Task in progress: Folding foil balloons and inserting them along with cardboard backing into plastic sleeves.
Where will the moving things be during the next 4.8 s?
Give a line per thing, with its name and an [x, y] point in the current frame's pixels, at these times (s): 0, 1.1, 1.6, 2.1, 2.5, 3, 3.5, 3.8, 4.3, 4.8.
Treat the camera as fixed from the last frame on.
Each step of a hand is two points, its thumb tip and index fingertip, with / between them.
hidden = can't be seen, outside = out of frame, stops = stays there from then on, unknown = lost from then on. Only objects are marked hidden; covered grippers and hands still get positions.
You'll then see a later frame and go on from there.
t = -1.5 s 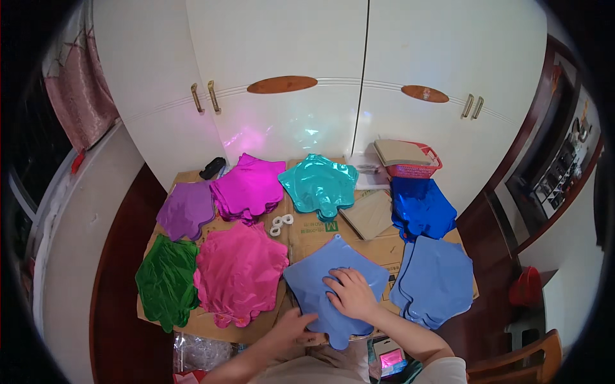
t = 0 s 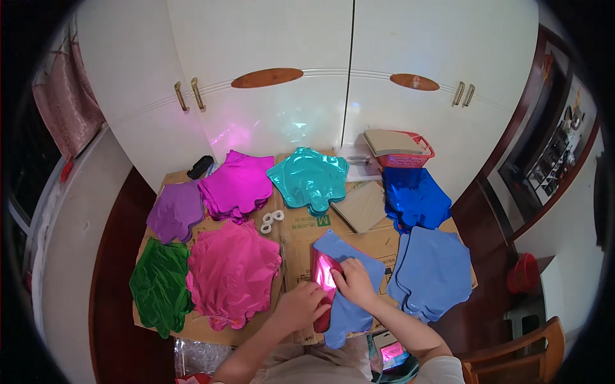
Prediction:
pink and blue foil balloon bunch: [343, 287] [341, 288] [341, 287] [342, 288] [340, 286] [340, 286] [328, 283] stops
left hand: [329, 310]/[324, 295] [327, 311]/[325, 271] [328, 314]/[323, 269] [323, 305]/[323, 256] [325, 322]/[336, 276] [332, 325]/[339, 279] [332, 319]/[329, 278] [323, 273]/[314, 271] [315, 277]/[308, 275] [342, 299]/[351, 281]
right hand: [333, 272]/[342, 272] [337, 269]/[342, 265] [328, 309]/[330, 286] [331, 326]/[332, 288] [354, 266]/[367, 249] [368, 271]/[371, 267] [336, 302]/[345, 278] [339, 307]/[339, 284] [337, 309]/[335, 288] [338, 313]/[336, 293]

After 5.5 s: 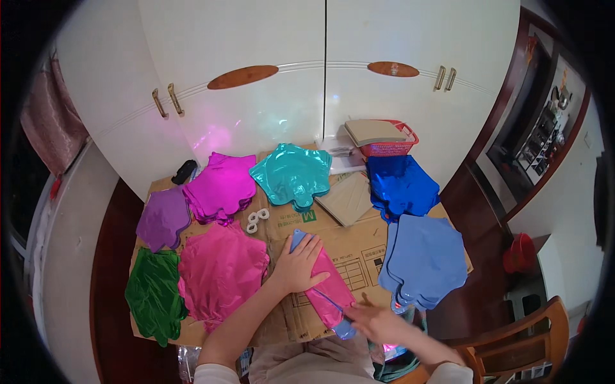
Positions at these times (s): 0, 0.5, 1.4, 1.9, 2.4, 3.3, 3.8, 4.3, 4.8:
pink and blue foil balloon bunch: [323, 283] [322, 281] [319, 279] [318, 278] [318, 279] [317, 275] [318, 278] [328, 296] [330, 299]
left hand: [327, 273]/[319, 242] [320, 266]/[319, 240] [310, 274]/[295, 254] [312, 282]/[301, 273] [309, 282]/[295, 278] [309, 275]/[298, 272] [306, 280]/[300, 273] [303, 290]/[308, 285] [300, 295]/[308, 286]
right hand: [353, 327]/[347, 311] [336, 298]/[328, 273] [330, 301]/[323, 288] [324, 299]/[316, 285] [322, 293]/[327, 276] [323, 293]/[322, 278] [325, 291]/[326, 275] [337, 294]/[332, 282] [338, 284]/[322, 276]

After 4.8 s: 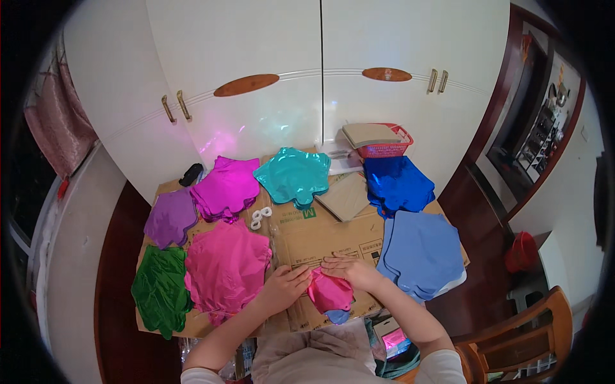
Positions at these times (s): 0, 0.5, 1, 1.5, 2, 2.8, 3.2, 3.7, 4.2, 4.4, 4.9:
pink and blue foil balloon bunch: [331, 292] [331, 292] [329, 297] [338, 310] [328, 286] [329, 290] stops
left hand: [302, 287]/[309, 279] [311, 306]/[310, 280] [317, 331]/[320, 309] [318, 321]/[317, 311] [306, 279]/[305, 277] [309, 294]/[309, 291] [308, 295]/[316, 284] [311, 295]/[316, 286] [335, 223]/[337, 220] [338, 222]/[338, 218] [332, 214]/[335, 212]
right hand: [338, 277]/[323, 270] [350, 297]/[328, 284] [351, 310]/[331, 289] [355, 309]/[352, 302] [334, 268]/[339, 270] [335, 279]/[329, 265] [335, 280]/[331, 269] [327, 300]/[324, 275] stops

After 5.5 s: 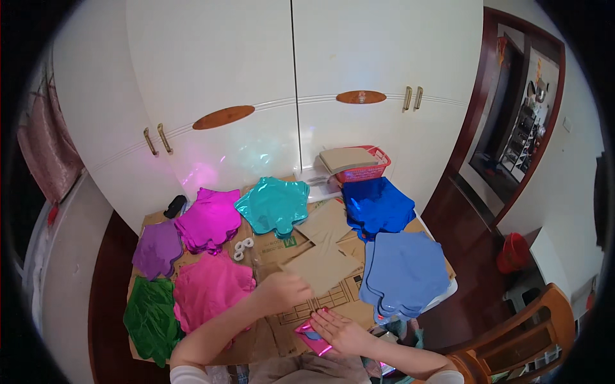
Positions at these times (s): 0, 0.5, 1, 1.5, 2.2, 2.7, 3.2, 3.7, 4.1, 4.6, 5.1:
pink and blue foil balloon bunch: [318, 334] [318, 336] [336, 326] [302, 308] [301, 310] [303, 310] [300, 316] stops
cardboard backing card with blue label: [320, 268] [321, 226] [299, 301] [300, 306] [305, 305] [303, 305] [301, 310] stops
small white ribbon roll: [238, 256] [238, 256] [238, 256] [238, 256] [238, 256] [238, 256] [238, 256] [238, 256] [240, 254] [304, 290] hidden
left hand: [301, 296]/[306, 294] [302, 242]/[303, 239] [276, 337]/[280, 334] [285, 344]/[280, 330] [291, 347]/[293, 330] [290, 349]/[294, 332] [298, 356]/[301, 338] [301, 347]/[308, 336] [298, 342]/[305, 333] [296, 342]/[304, 333] [297, 339]/[296, 337]
right hand: [324, 347]/[316, 320] [329, 340]/[315, 322] [340, 332]/[333, 320] [300, 308]/[296, 298] [296, 311]/[292, 302] [317, 318]/[303, 295] [318, 324]/[296, 301] [274, 291]/[261, 279] [248, 259]/[247, 255] [319, 299]/[310, 281] [314, 306]/[300, 301]

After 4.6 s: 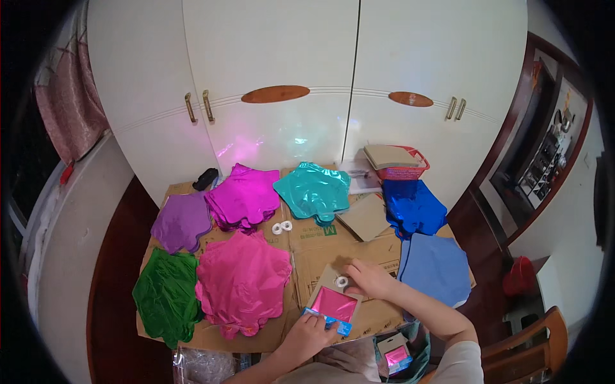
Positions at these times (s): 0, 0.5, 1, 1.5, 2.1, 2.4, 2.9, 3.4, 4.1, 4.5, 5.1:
pink and blue foil balloon bunch: [333, 306] [331, 307] [333, 306] [331, 309] [334, 307] [332, 309] [334, 305] [319, 309] [328, 313] [325, 309] [327, 295]
cardboard backing card with blue label: [335, 299] [333, 300] [334, 300] [335, 301] [337, 299] [335, 300] [336, 298] [323, 303] [329, 306] [326, 302] [329, 288]
clear plastic sleeve: [361, 178] [361, 178] [361, 178] [361, 178] [361, 178] [354, 177] [366, 179] [366, 242] [349, 254] [343, 262] [340, 262]
left hand: [324, 333]/[333, 324] [326, 330]/[324, 328] [325, 332]/[332, 321] [328, 335]/[334, 321] [327, 333]/[332, 320] [328, 335]/[330, 324] [332, 328]/[335, 322] [313, 335]/[318, 327] [326, 338]/[329, 331] [325, 332]/[327, 326] [328, 316]/[329, 311]
right hand: [352, 291]/[346, 272] [344, 298]/[331, 292] [336, 297]/[333, 286] [313, 296]/[303, 277] [366, 187]/[363, 177] [362, 193]/[363, 192] [379, 195]/[381, 194] [358, 272]/[359, 270] [335, 279]/[338, 276] [334, 289]/[332, 286] [340, 286]/[339, 282]

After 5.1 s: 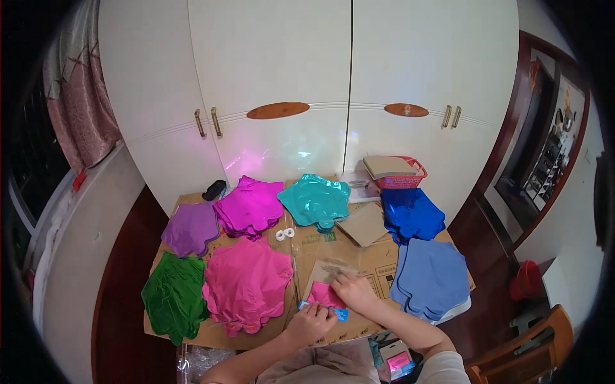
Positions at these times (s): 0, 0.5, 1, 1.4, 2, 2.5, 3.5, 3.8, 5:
pink and blue foil balloon bunch: [327, 297] [327, 289] [327, 279] [331, 279] [325, 282] [325, 279] [315, 280] [316, 278] [308, 320]
cardboard backing card with blue label: [329, 290] [328, 282] [328, 273] [329, 271] [325, 275] [323, 269] [313, 270] [314, 267] [316, 315]
clear plastic sleeve: [337, 264] [332, 264] [330, 263] [331, 260] [325, 265] [324, 265] [313, 268] [314, 268] [317, 314]
left hand: [328, 317]/[328, 312] [325, 312]/[327, 304] [326, 303]/[329, 294] [300, 299]/[297, 292] [302, 299]/[304, 299] [304, 298]/[304, 300] [304, 301]/[303, 295] [304, 302]/[303, 297] [287, 325]/[289, 319]
right hand: [339, 289]/[338, 285] [358, 272]/[358, 262] [337, 299]/[332, 295] [346, 297]/[341, 292] [343, 299]/[340, 297] [343, 296]/[345, 293] [337, 298]/[334, 291] [336, 298]/[336, 295] [357, 302]/[353, 298]

